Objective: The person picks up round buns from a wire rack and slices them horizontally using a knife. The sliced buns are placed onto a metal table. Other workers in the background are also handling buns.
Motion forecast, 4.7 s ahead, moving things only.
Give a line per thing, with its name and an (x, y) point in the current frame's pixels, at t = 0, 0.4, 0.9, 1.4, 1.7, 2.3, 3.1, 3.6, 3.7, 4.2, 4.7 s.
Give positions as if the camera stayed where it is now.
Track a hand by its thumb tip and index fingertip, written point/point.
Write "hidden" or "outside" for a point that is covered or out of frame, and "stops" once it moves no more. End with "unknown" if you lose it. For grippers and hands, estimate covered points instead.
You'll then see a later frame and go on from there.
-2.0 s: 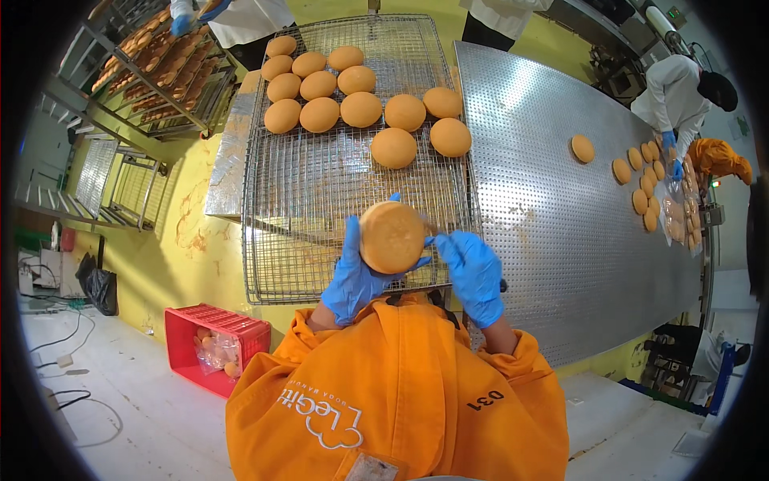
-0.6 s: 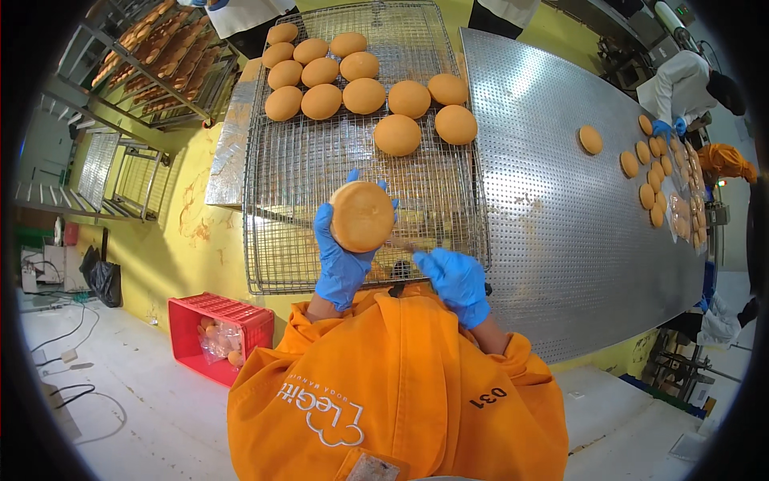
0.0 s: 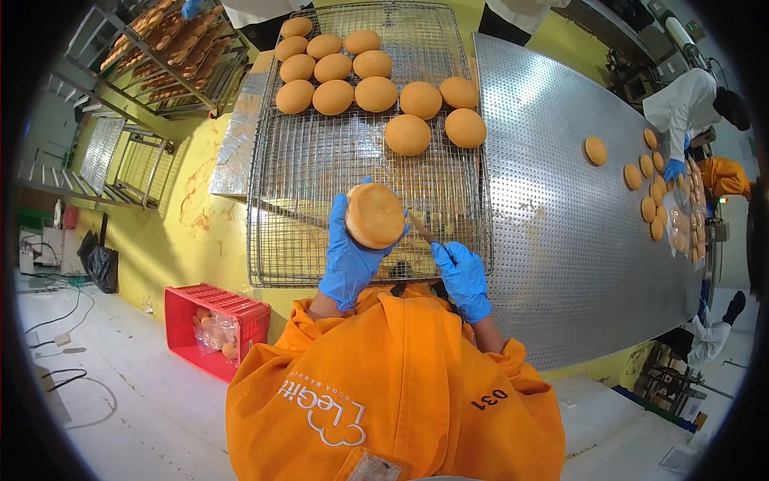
knife with black handle: (433, 240) (430, 244) (426, 251) (477, 252) (496, 252) (445, 237) (427, 244) (420, 246) (427, 232) (423, 228) (426, 218)
round golden bun: (375, 216) (404, 226) (392, 233) (419, 226) (503, 207) (587, 198) stops
round golden bun: (407, 135) (407, 135) (407, 135) (407, 135) (408, 130) (427, 203) (405, 231) (406, 238) (411, 238) (410, 225) (407, 220)
left hand: (339, 199)/(372, 186) (382, 242)/(383, 181) (390, 253)/(396, 187) (431, 248)/(412, 191) (437, 174)/(423, 129) (385, 170)/(424, 167) (375, 199)/(402, 194) (405, 273)/(370, 175) (399, 273)/(372, 174) (382, 255)/(365, 173) (406, 261)/(392, 187)
right hand: (435, 248)/(442, 257) (410, 244)/(421, 202) (422, 252)/(440, 250) (440, 232)/(439, 223) (512, 223)/(489, 219) (439, 235)/(451, 247) (416, 236)/(432, 249) (411, 245)/(420, 248) (414, 243)/(424, 248) (412, 237)/(426, 246) (423, 227)/(427, 236)

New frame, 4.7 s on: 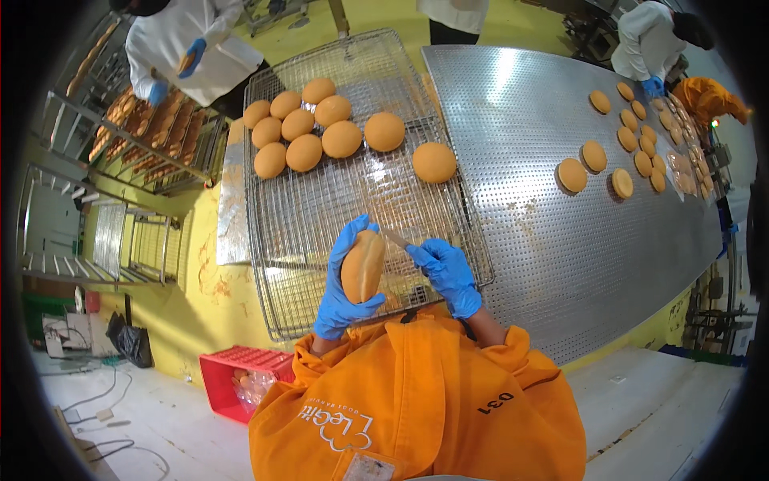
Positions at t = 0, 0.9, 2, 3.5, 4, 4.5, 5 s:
knife with black handle: (410, 248) (461, 238) (411, 271) (416, 265) (448, 274) (473, 280) (409, 253)
round golden bun: (363, 266) (576, 134) stops
round golden bun: (434, 162) (429, 203) (363, 261) (382, 273) (466, 232) (553, 177) (553, 177)
round golden bun: (341, 138) (341, 138) (341, 138) (341, 138) (341, 138) (362, 164) (375, 252)
left hand: (395, 294)/(362, 231) (381, 186)/(433, 178) (331, 245)/(355, 221) (406, 304)/(362, 224) (421, 234)/(434, 200) (382, 166)/(365, 139) (339, 234)/(368, 208)
right hand: (408, 257)/(417, 264) (463, 240)/(456, 252) (397, 266)/(417, 273) (400, 269)/(408, 267) (471, 233)/(466, 230) (483, 262)/(448, 274) (401, 264)/(413, 268)

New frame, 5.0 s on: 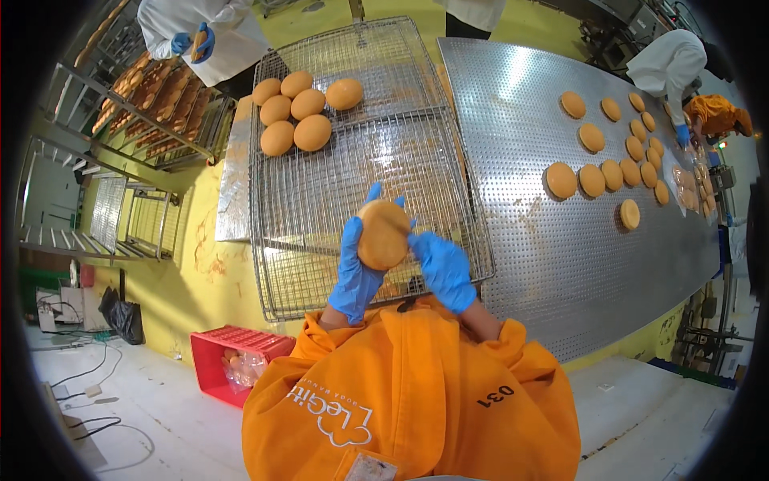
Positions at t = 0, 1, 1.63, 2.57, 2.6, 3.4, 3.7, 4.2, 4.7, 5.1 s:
knife with black handle: (415, 239) (404, 273) hidden (431, 235) (433, 228) (438, 242) (431, 262) (427, 239) (435, 251) (406, 238)
round golden bun: (382, 234) (381, 254) (422, 236) (540, 197) stops
round golden bun: (312, 132) (312, 132) (312, 132) (386, 235) (386, 236) (383, 249) (389, 251) (393, 252) (397, 257) (351, 244)
left hand: (346, 214)/(377, 191) (354, 225)/(382, 210) (413, 232)/(417, 210) (350, 207)/(395, 198) (351, 209)/(394, 199) (356, 219)/(392, 209) (364, 220)/(400, 215) (372, 222)/(400, 215) (394, 281)/(393, 206) (357, 266)/(333, 206)
right hand: (405, 250)/(417, 254) (400, 262)/(419, 271) (422, 246)/(439, 233) (419, 236)/(431, 244) (417, 238)/(429, 246) (430, 255)/(445, 266) (424, 261)/(439, 266) (415, 249)/(434, 259) (413, 255)/(432, 261) (393, 259)/(405, 237)

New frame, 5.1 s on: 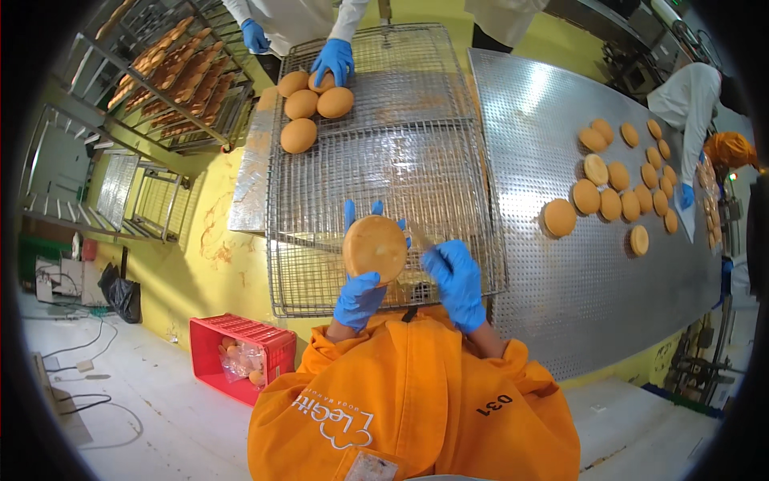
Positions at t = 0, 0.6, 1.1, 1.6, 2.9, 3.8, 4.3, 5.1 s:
knife with black handle: (428, 248) (490, 268) (452, 241) (402, 264) (432, 257) (431, 236) (461, 286) (447, 264)
round golden bun: (375, 250) (552, 163) stops
round golden bun: (298, 136) (296, 129) (341, 182) (360, 234) (379, 251) (389, 251) (464, 229) (573, 244)
round golden bun: (302, 105) (302, 105) (302, 105) (302, 105) (302, 105) (302, 105) (302, 105) (356, 193)
left hand: (381, 273)/(357, 209) (322, 128)/(302, 109) (302, 168)/(354, 155) (332, 236)/(335, 197) (340, 226)/(383, 208) (358, 230)/(382, 214) (425, 183)/(441, 177) (375, 203)/(353, 166)
right hand: (414, 267)/(427, 246) (512, 225)/(489, 224) (451, 230)/(442, 244) (403, 261)/(414, 268) (423, 259)/(447, 261) (402, 245)/(417, 239) (471, 236)/(470, 231) (448, 238)/(444, 237)

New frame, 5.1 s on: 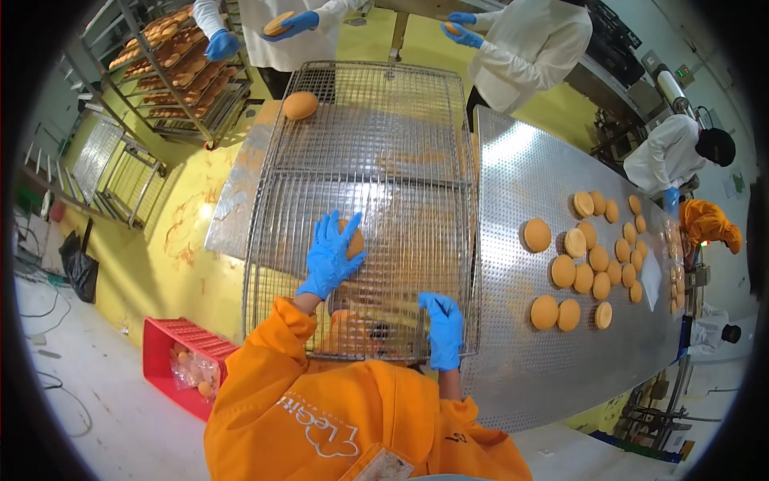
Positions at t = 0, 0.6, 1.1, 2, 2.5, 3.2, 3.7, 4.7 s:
knife with black handle: (425, 325) (398, 354) (417, 338) (394, 330) (407, 333) (408, 332) (447, 310) (456, 341)
round golden bun: (345, 239) (344, 248) (347, 279) (385, 310) (377, 303) (353, 308) (356, 310) (480, 292)
left hand: (362, 252)/(347, 211) (368, 267)/(337, 222) (393, 291)/(400, 259) (362, 283)/(394, 270) (351, 288)/(374, 261) (325, 315)/(330, 255) (329, 286)/(372, 268) (415, 309)/(430, 297)
right hand: (431, 300)/(426, 297) (407, 330)/(392, 335) (433, 323)/(414, 329) (417, 327)/(403, 308) (414, 332)/(411, 312) (405, 345)/(405, 321) (449, 320)/(453, 301) (481, 303)/(468, 299)

